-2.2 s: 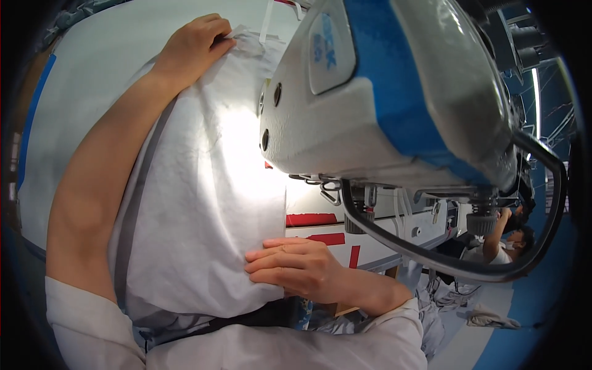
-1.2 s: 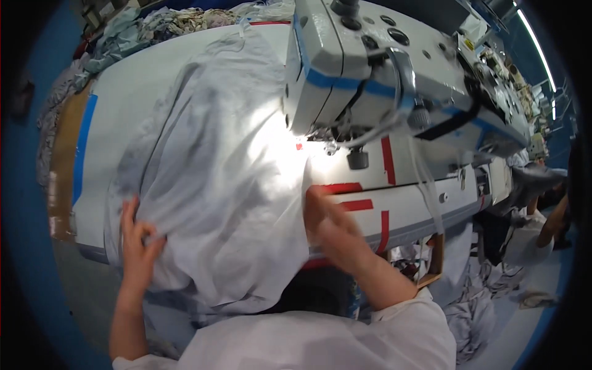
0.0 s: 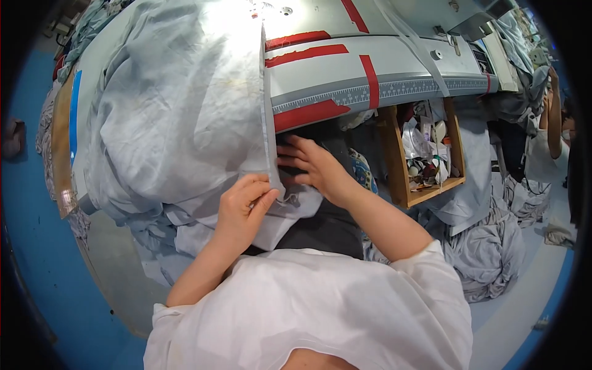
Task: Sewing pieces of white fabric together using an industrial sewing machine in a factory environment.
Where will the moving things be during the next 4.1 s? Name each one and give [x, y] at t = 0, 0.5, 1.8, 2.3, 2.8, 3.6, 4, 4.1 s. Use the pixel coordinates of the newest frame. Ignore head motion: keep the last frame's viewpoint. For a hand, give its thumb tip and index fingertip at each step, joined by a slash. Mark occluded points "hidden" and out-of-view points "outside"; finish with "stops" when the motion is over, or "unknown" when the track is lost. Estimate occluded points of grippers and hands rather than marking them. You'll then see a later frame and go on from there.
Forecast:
large white fabric piece: [190, 125] [198, 107] [229, 57] [196, 74] [182, 106] [190, 115] [185, 118] [186, 121]
left hand: [274, 194]/[270, 192] [277, 155]/[278, 146] outside [165, 145]/[138, 128] [123, 55]/[114, 52] [284, 198]/[274, 191] [272, 205]/[267, 212] [244, 205]/[245, 213]
right hand: [289, 157]/[280, 154] [298, 175]/[284, 170] [286, 111]/[273, 112] [288, 95]/[273, 98] [211, 204]/[199, 171] [278, 255]/[290, 242] [286, 236]/[293, 249] [298, 239]/[300, 251]

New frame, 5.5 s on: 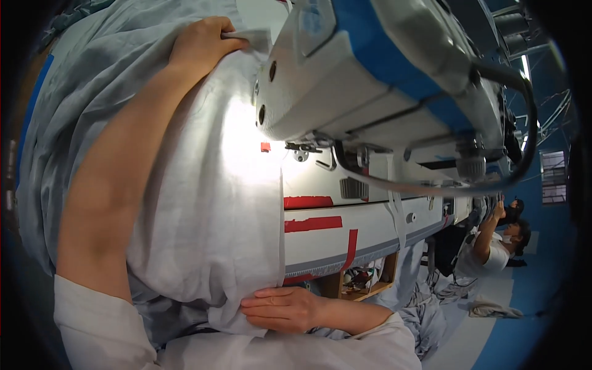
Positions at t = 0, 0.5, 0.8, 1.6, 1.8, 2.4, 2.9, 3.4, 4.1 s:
large white fabric piece: [204, 194] [206, 167] [216, 163] [175, 178] [162, 163] [141, 186] [165, 230] [157, 227] [149, 213]
narrow white fabric strip: [398, 215] [398, 215] [398, 215] [398, 215] [402, 194] [389, 190] [387, 219] hidden hidden
left hand: [244, 43]/[230, 35] [246, 8]/[234, 4] outside [134, 249]/[106, 183] [115, 240]/[80, 197] [94, 83]/[90, 66] [115, 203]/[106, 168] [197, 299]/[192, 300] [137, 252]/[140, 234]
right hand: [263, 320]/[253, 315] [263, 301]/[254, 298] [263, 276]/[248, 271] [401, 198]/[410, 187] [403, 195]/[410, 186] [193, 333]/[175, 297] [210, 340]/[208, 334] [312, 282]/[314, 274] [192, 314]/[180, 287]

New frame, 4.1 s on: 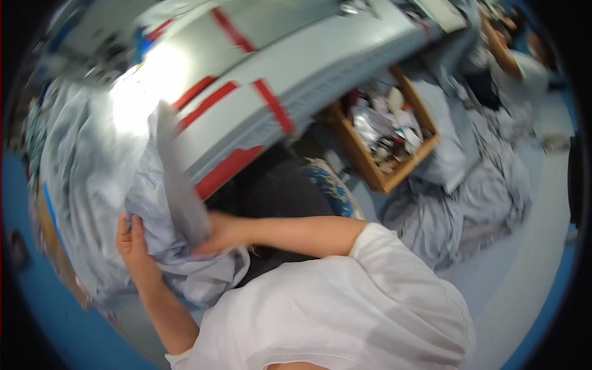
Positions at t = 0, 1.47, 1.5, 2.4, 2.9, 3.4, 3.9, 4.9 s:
large white fabric piece: [125, 190] [115, 233] [114, 232] [107, 237] [113, 236] [107, 204] [108, 200] [101, 221]
bunch of silver and white packets: [370, 125] [370, 125] [370, 125] [401, 88] [372, 112] [379, 113] stops
left hand: [130, 222]/[131, 209] [77, 208]/[72, 203] [76, 210]/[71, 205] [75, 217]/[69, 212] [75, 216]/[69, 210] [83, 202]/[77, 197] [86, 204]/[81, 197] [74, 208]/[69, 201]
right hand: [199, 257]/[188, 240] [375, 149]/[374, 145] [378, 151]/[378, 146] [403, 102]/[402, 85] [374, 134]/[370, 119] [205, 252]/[195, 217] [377, 157]/[376, 158] [392, 141]/[390, 137]

